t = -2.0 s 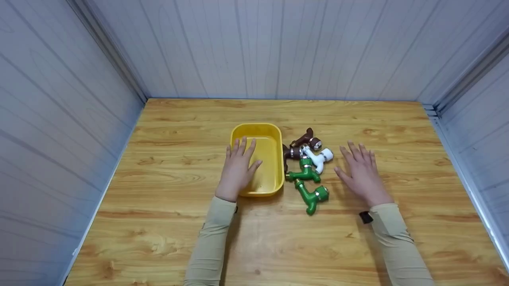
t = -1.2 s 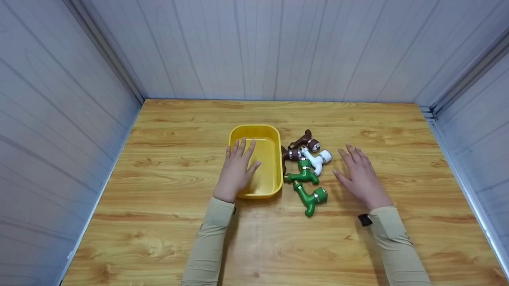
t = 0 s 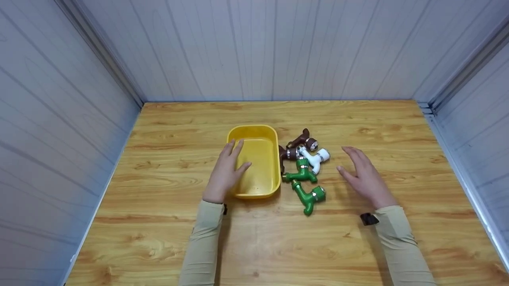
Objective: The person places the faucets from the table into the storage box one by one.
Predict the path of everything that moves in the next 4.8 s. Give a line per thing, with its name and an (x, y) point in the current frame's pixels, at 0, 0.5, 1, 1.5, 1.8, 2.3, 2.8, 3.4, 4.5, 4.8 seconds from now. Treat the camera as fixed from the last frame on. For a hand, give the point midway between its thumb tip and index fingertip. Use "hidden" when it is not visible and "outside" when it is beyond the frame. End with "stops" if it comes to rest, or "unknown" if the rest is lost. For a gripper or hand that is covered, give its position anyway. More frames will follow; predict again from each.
left hand: (244, 150) (234, 153) (232, 156) (230, 158) (230, 159) (228, 161) stops
right hand: (337, 156) (340, 157) (338, 160) (336, 165) (331, 170) (328, 178) (321, 186) (315, 191) stops

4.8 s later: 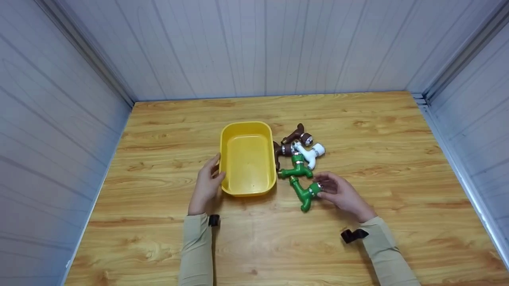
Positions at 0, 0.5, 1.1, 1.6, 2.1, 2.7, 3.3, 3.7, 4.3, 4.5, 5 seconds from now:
green faucet: (305, 195) (304, 195) (304, 195) (304, 196) (305, 194) (305, 183) (295, 176) (286, 174) (275, 172) (271, 171) (263, 172)
right hand: (314, 185) (313, 186) (312, 186) (312, 188) (314, 186) (315, 177) (305, 171) (296, 168) (285, 167) (280, 166) (271, 166)

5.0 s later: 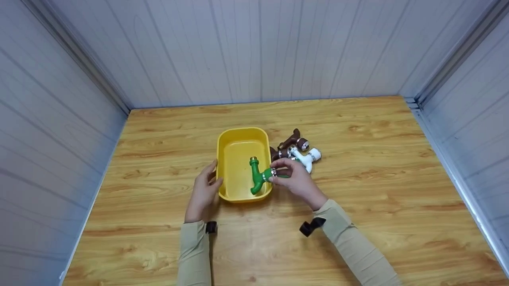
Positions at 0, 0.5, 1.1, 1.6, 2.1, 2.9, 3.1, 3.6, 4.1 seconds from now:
green faucet: (260, 177) (252, 178) (245, 181) (242, 182) (239, 183) stops
right hand: (268, 171) (258, 171) (250, 174) (246, 175) (243, 176) (242, 178) (242, 179) (242, 169) (241, 165)

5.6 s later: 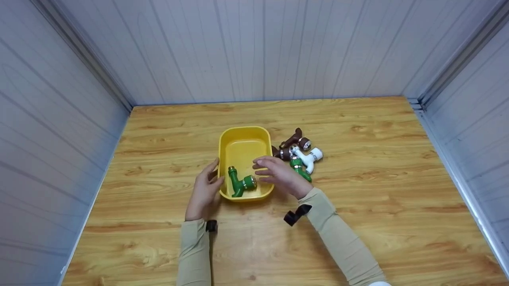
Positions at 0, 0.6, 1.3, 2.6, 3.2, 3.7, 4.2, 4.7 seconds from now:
right hand: (253, 161) (268, 156) (295, 148) (325, 142) (331, 144) (332, 145) (328, 145) (324, 144)

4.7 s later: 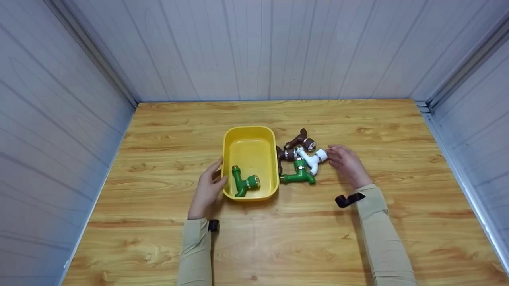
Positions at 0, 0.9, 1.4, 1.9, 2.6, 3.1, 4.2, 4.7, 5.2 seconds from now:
white faucet: (313, 160) (313, 160) (313, 161) (314, 161) (315, 162) (315, 163) (318, 166) (322, 167) (325, 169)
right hand: (329, 146) (326, 144) (326, 144) (326, 145) (325, 147) (322, 152) (326, 155) (331, 157) (335, 159)

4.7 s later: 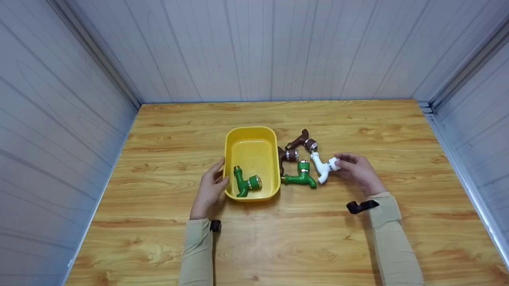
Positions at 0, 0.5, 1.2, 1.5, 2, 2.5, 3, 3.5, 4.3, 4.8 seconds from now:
white faucet: (324, 168) (327, 169) (329, 169) (325, 167) (313, 168) (306, 166) (299, 166) (292, 167) (281, 169) (273, 168)
right hand: (333, 157) (336, 160) (338, 159) (335, 158) (323, 159) (318, 158) (310, 157) (303, 158) (291, 157) (282, 157)

